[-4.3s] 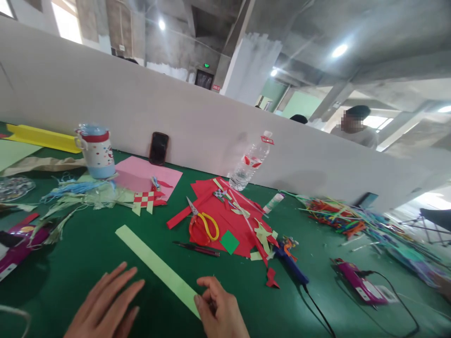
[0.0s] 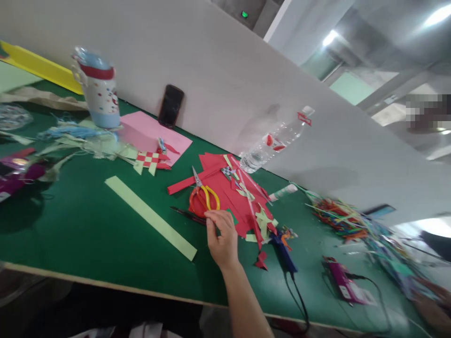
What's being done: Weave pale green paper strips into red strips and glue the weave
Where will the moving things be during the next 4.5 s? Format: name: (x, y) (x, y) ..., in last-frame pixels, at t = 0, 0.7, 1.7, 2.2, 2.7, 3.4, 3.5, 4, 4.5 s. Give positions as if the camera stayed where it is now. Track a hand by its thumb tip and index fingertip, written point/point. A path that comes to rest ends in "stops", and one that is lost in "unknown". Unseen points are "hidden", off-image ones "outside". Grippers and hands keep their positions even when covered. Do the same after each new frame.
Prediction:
pale green folded paper strip: (150, 217) (150, 217) (170, 240) (167, 250) (169, 251) (165, 224) (166, 223) (189, 262) (162, 238)
slim purple craft knife: (192, 216) (191, 218) (226, 232) (230, 223) (235, 213) stops
right hand: (210, 218)/(203, 215) (200, 224)/(200, 219) (217, 239)/(214, 229) (187, 219)/(187, 203) (161, 219)/(164, 204) (159, 228)/(164, 207) (163, 227)/(165, 207) (171, 218)/(172, 193) (182, 204)/(183, 190)

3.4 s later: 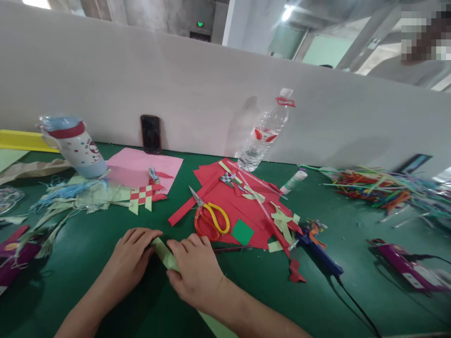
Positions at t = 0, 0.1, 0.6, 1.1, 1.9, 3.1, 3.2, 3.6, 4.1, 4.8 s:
pale green folded paper strip: (173, 264) (175, 263) (204, 313) (169, 289) (185, 286) (187, 282) (187, 283) (188, 282) (191, 281) (185, 275)
left hand: (151, 245)/(161, 237) (149, 248)/(162, 239) (164, 243)/(169, 231) (170, 240)/(176, 229) (189, 244)/(196, 251) (192, 247)/(197, 256) (192, 247)/(197, 258) (191, 247)/(197, 255) (199, 258)/(194, 272) (192, 250)/(196, 255)
right hand: (167, 272)/(168, 245) (172, 269)/(169, 245) (175, 259)/(168, 231) (180, 241)/(179, 224) (184, 232)/(186, 238) (184, 228)/(187, 237) (185, 228)/(187, 237) (188, 225)/(191, 235) (201, 213)/(202, 224) (182, 238)/(190, 242)

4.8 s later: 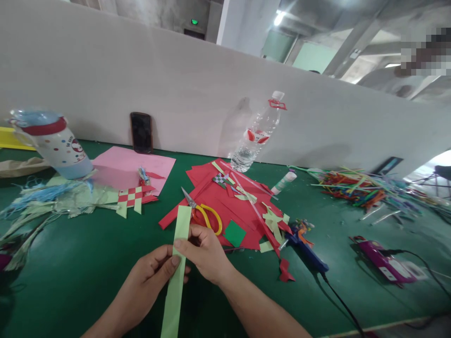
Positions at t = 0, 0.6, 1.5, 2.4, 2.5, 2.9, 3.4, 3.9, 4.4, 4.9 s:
pale green folded paper strip: (175, 282) (174, 285) (164, 285) (176, 261) (176, 261) (172, 264) (202, 229) (195, 233) (164, 255) (130, 277)
slim purple craft knife: (230, 250) (230, 250) (230, 250) (230, 250) (230, 250) (230, 250) (230, 250) (230, 250) (230, 250) (224, 273)
left hand: (184, 254)/(187, 259) (187, 263)/(184, 274) (183, 259)/(179, 267) (184, 259)/(184, 271) (182, 258)/(184, 271) (179, 253)/(183, 267) (185, 262)/(185, 277) (174, 279)/(168, 291) unknown
right hand: (172, 242)/(181, 246) (179, 235)/(184, 241) (177, 236)/(189, 245) (191, 221)/(194, 227) (190, 221)/(194, 228) (172, 250)/(173, 257) (204, 212)/(206, 220) (207, 213)/(201, 218) (230, 264)/(223, 251) (232, 270)/(227, 269)

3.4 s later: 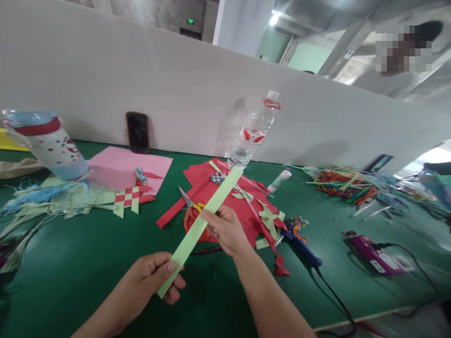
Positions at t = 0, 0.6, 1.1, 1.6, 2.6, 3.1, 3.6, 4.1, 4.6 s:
pale green folded paper strip: (199, 227) (192, 231) (162, 253) (128, 276) (101, 294) (100, 296) (101, 294) stops
slim purple craft knife: (208, 251) (208, 251) (208, 251) (220, 260) (231, 316) (209, 316) (207, 300) (205, 293) (203, 291)
left hand: (182, 259)/(182, 274) (172, 276)/(166, 288) unknown
right hand: (201, 210)/(203, 218) (204, 211)/(198, 216) (227, 261)/(220, 248) (229, 266)/(224, 266) (246, 321)/(233, 317) (226, 314)/(210, 307) (223, 300)/(209, 292) (217, 292)/(207, 287) (217, 287)/(206, 284)

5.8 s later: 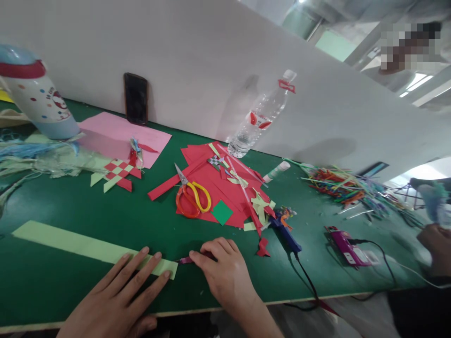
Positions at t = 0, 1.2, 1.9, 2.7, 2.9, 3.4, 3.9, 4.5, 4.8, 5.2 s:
pale green folded paper strip: (94, 248) (101, 250) (102, 249) (102, 250) (102, 249) (103, 249) (107, 250) stops
slim purple craft knife: (188, 259) (185, 269) (183, 266) (177, 263) (177, 264) (176, 263) (172, 265) stops
left hand: (153, 307)/(172, 275) (141, 325)/(156, 282) (139, 326)/(154, 283) (140, 326)/(156, 283) (138, 329)/(153, 285) (138, 326)/(153, 280) (134, 316)/(154, 282) (134, 312)/(153, 281) (132, 318)/(153, 284) (132, 315)/(153, 283)
right hand: (202, 255)/(191, 254) (198, 266)/(187, 264) (196, 262)/(186, 261) (188, 258)/(178, 257) (188, 262)/(178, 259) (188, 261)/(177, 258) (184, 264)/(173, 261) stops

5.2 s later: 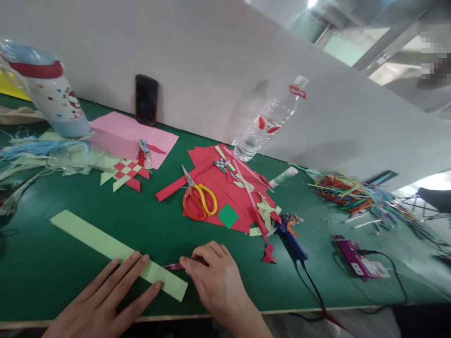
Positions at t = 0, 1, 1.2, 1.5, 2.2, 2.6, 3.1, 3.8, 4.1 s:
pale green folded paper strip: (117, 251) (121, 256) (118, 257) (120, 259) (119, 258) (119, 258) (122, 259) (122, 259) (127, 263)
slim purple craft knife: (178, 266) (173, 272) (172, 272) (173, 272) (169, 271) (168, 269) (167, 271) (167, 265) (164, 271)
left hand: (136, 317)/(159, 286) (137, 330)/(157, 289) outside/(156, 289) outside/(155, 289) outside/(153, 289) (133, 337)/(152, 290) outside/(152, 288) outside/(152, 289) outside/(152, 292)
right hand: (190, 265)/(180, 263) (184, 269)/(175, 267) (185, 270)/(175, 267) (185, 270)/(175, 267) (181, 267)/(171, 265) (178, 266)/(170, 263) (178, 266)/(169, 265) (177, 262)/(168, 260) (175, 266)/(166, 265)

